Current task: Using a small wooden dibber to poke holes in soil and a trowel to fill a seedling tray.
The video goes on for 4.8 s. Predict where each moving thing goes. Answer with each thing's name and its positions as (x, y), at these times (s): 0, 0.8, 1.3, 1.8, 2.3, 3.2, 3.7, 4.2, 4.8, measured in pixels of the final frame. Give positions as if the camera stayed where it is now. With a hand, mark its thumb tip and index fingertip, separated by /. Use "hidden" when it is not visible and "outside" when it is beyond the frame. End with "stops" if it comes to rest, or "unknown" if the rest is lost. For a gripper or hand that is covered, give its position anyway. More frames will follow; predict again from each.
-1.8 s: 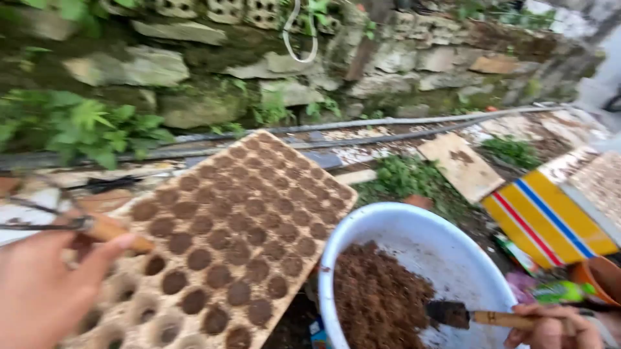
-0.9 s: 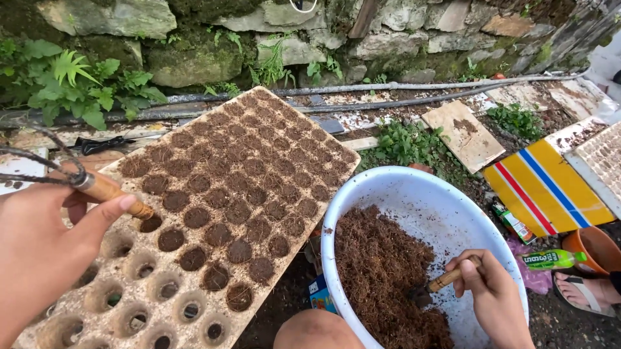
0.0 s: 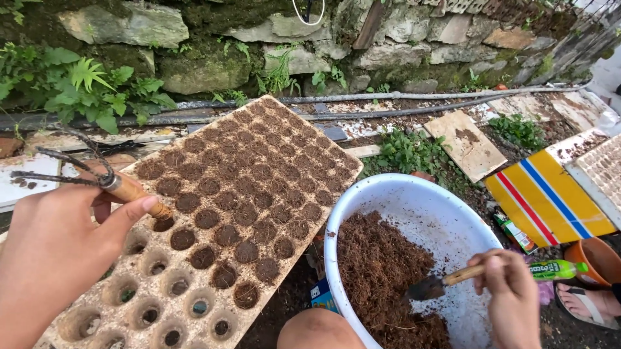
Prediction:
small three-pronged hand rake with wooden handle: (111, 181) (107, 181) (93, 186) (101, 182) (106, 181) stops
small trowel with wooden handle: (444, 281) (391, 312) (443, 284) (412, 305) (397, 310) (401, 315) (392, 300) (397, 300) (386, 307)
left hand: (153, 199)/(120, 236) (148, 197)/(137, 211) (140, 200)/(115, 228) (147, 199)/(121, 225) (150, 199)/(109, 230) (151, 194)/(130, 216) (149, 195)/(137, 208) stops
right hand: (489, 263)/(478, 263) (427, 302)/(416, 293) (461, 276)/(460, 271) (424, 296)/(422, 290) (433, 279)/(423, 286) (448, 304)/(438, 304) (433, 292)/(424, 289) (435, 301)/(430, 298) (440, 310)/(429, 308)

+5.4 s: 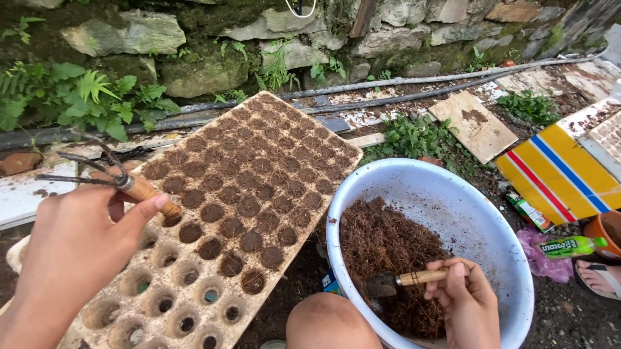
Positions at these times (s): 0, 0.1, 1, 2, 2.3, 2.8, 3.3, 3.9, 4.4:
small three-pronged hand rake with wooden handle: (125, 183) (124, 183) (121, 184) (121, 180) (78, 164) (77, 166) (110, 170) (117, 173) (155, 179)
small trowel with wooden handle: (399, 280) (395, 278) (375, 270) (416, 229) (310, 164) (225, 172) (189, 180) (196, 166) (208, 162)
left hand: (165, 198)/(149, 217) (162, 198)/(149, 215) (158, 202)/(127, 231) (160, 197)/(146, 207) (124, 173)/(113, 191) (121, 189)/(116, 198) (144, 189)/(134, 200) (146, 193)/(142, 199) (167, 202)/(161, 211)
right hand: (454, 264)/(442, 267) (452, 262)/(437, 265) (399, 274)/(397, 270) (469, 216)/(452, 219) (359, 143)/(343, 149) (272, 135)/(260, 141) (215, 149)/(204, 145) (239, 134)/(226, 131) (258, 126)/(254, 129)

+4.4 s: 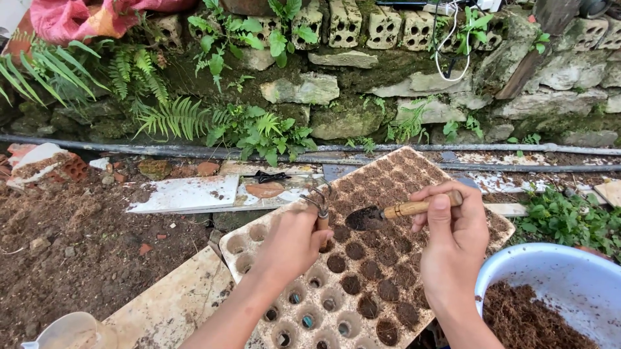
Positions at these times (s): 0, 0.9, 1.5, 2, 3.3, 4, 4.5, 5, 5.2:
small three-pronged hand rake with wooden handle: (323, 213) (322, 214) (323, 213) (315, 214) (324, 215) (322, 211) (320, 211) (302, 206) (302, 206)
small trowel with wooden handle: (383, 213) (387, 215) (391, 213) (394, 211) (395, 213) (396, 214) (402, 213) (552, 348) (504, 340)
left hand: (328, 235)/(320, 240) (323, 235)/(317, 242) (329, 232)/(321, 238) (319, 235)/(315, 239) (330, 236)/(323, 239) (328, 227)/(320, 236) (328, 232)/(309, 239) (326, 224)/(305, 231) (325, 229)/(314, 229)
right hand: (439, 193)/(430, 194) (444, 195)/(433, 197) (446, 197)/(435, 196) (450, 194)/(436, 194) (452, 196)/(439, 197) (455, 197)/(441, 198) (463, 199)/(452, 197) outside outside/(516, 334)

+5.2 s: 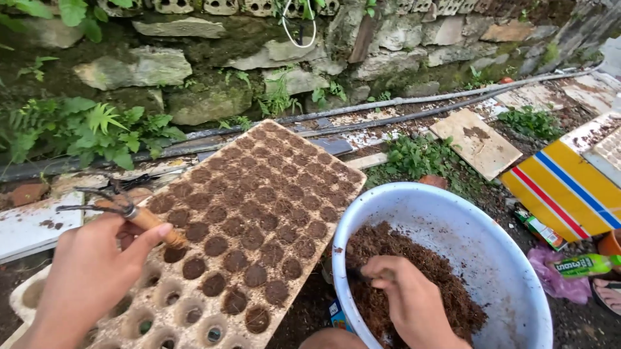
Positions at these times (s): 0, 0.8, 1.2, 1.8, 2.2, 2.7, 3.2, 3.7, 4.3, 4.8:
small trowel with wooden handle: (365, 276) (382, 273) (381, 285) (410, 287) (396, 268) (384, 295) (399, 301) (411, 292) (403, 338) (424, 323)
left hand: (168, 231)/(158, 235) (169, 229)/(134, 259) (171, 229)/(160, 240) (170, 230)/(157, 243) (170, 230)/(158, 242) (168, 231)/(155, 246) (169, 229)/(158, 244) (167, 232)/(156, 247) (168, 231)/(152, 251) (169, 233)/(146, 255)
right hand: (387, 278)/(371, 268) (380, 267)/(380, 262) (410, 267)/(399, 266) (462, 266)/(447, 271) (431, 260)/(423, 256) (382, 297)/(373, 295) (448, 281)/(434, 286) (462, 269)/(449, 271) (421, 346)/(412, 345) (481, 294)/(466, 304)

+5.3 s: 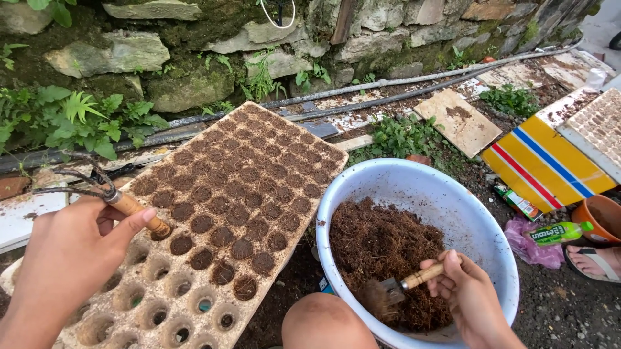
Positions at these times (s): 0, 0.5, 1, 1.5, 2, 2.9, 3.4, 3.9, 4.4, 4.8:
small three-pronged hand rake with wooden handle: (113, 196) (97, 191) (29, 184) (82, 184) (94, 185) (121, 181) stops
small trowel with wooden handle: (403, 285) (393, 235) (190, 176) (142, 185) (142, 176) (153, 166) (149, 166) (152, 162) stops
left hand: (150, 212)/(126, 233) (136, 204)/(113, 226) (76, 186)/(69, 206) (116, 195)/(113, 208) (122, 199)/(113, 211) (128, 210)/(128, 203) (137, 205)/(132, 196) (127, 216)/(131, 206) (125, 213)/(125, 206) (136, 206)/(125, 195)
right hand: (449, 253)/(437, 262) (441, 205)/(430, 214) (232, 137)/(222, 148) (156, 149)/(159, 152) (167, 144)/(160, 143) (192, 129)/(185, 130) (189, 125)/(184, 130) (194, 124)/(188, 127) stops

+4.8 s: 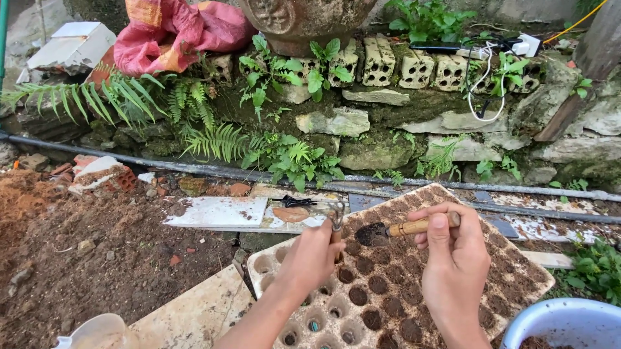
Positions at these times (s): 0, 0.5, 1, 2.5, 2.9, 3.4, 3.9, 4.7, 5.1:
small three-pronged hand rake with wooden handle: (337, 225) (332, 223) (336, 222) (336, 226) (340, 222) (340, 224) (326, 213) (314, 216) (305, 218)
small trowel with wooden handle: (387, 231) (389, 232) (390, 232) (395, 232) (396, 232) (399, 230) (407, 227) outside outside
left hand: (339, 250)/(332, 237) (332, 248)/(328, 241) (331, 247)/(332, 233) (336, 250)/(332, 247) (332, 252)/(334, 233) (336, 254)/(334, 223) (336, 234)/(328, 235) (333, 237)/(313, 250) (325, 237)/(307, 245)
right hand: (436, 214)/(426, 213) (438, 213)/(427, 212) (441, 214)/(429, 213) (448, 213)/(435, 213) (450, 214)/(436, 214) (455, 212)/(442, 212) (465, 210)/(452, 212) outside outside

